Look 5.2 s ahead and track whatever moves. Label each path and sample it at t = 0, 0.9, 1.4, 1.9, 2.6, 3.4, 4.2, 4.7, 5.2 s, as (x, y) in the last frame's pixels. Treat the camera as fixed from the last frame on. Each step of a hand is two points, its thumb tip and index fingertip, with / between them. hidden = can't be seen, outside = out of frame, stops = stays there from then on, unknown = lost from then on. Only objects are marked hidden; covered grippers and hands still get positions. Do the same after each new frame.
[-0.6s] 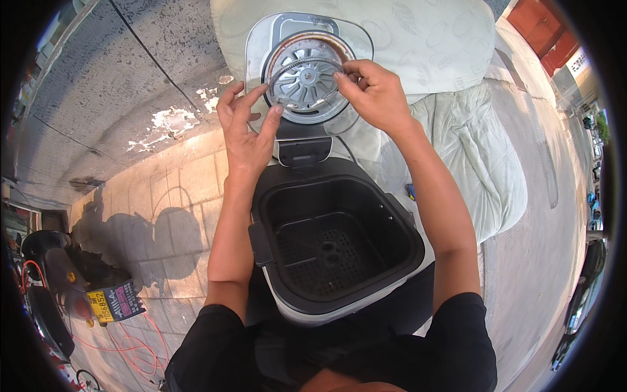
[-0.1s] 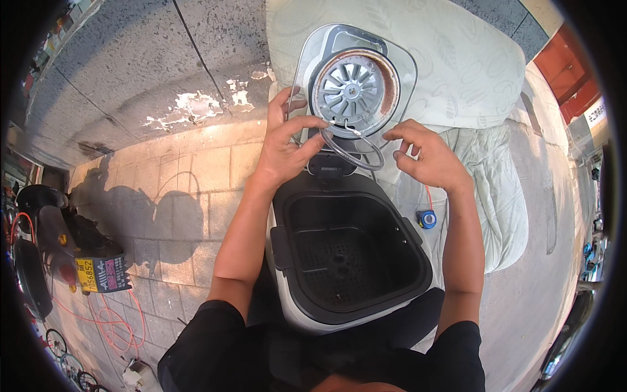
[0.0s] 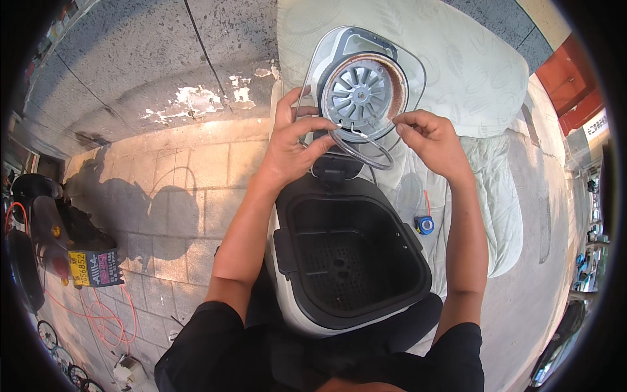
ring-shaped heating tube: (362, 148) (368, 148) (362, 146) (359, 146) (354, 136) (347, 92) (347, 89) (344, 85) (341, 82)
left hand: (335, 141)/(333, 125) (336, 141)/(337, 125) (332, 137)/(331, 121) (328, 136)/(330, 120) (324, 125)/(322, 111) (320, 114)/(316, 95) (318, 118)/(317, 98) (314, 114)/(314, 94) (314, 113)/(312, 91)
right hand: (398, 130)/(393, 120) (341, 103)/(335, 99) (334, 103)/(331, 102) (331, 101)/(331, 100) (387, 153)/(381, 142) (376, 102)/(375, 118) (377, 103)/(382, 123) (373, 96)/(379, 117) (369, 93)/(378, 114)

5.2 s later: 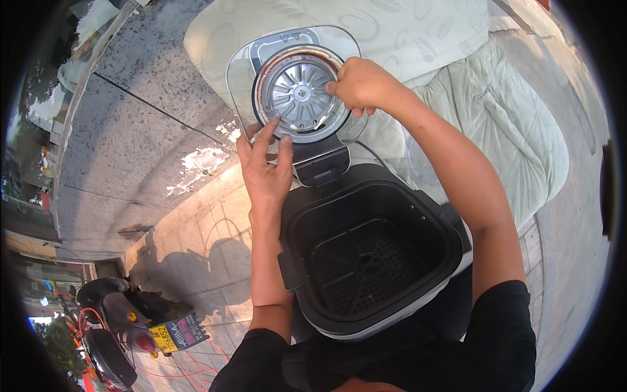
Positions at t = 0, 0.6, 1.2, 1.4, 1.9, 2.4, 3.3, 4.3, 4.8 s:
ring-shaped heating tube: (301, 94) (302, 97) (301, 93) (303, 94) (300, 95) (300, 97) (330, 127) stops
black smartphone: hidden (454, 222) (454, 222) (454, 222) (454, 222) (454, 222) (454, 222) (485, 238) (494, 243)
left hand: (289, 138)/(277, 121) (282, 131)/(269, 113) (286, 135)/(273, 117) (287, 136)/(273, 118) (287, 136)/(274, 118) (289, 136)/(275, 118) (244, 135)/(233, 121) (320, 276)/(306, 267) (349, 294)/(336, 283)
right hand: (331, 89)/(352, 102) (328, 79)/(346, 96) (328, 84)/(348, 95) (329, 85)/(349, 95) (329, 84)/(351, 96) (331, 85)/(353, 97) (428, 137)/(436, 144) (465, 188)/(478, 177) (492, 199)/(491, 212)

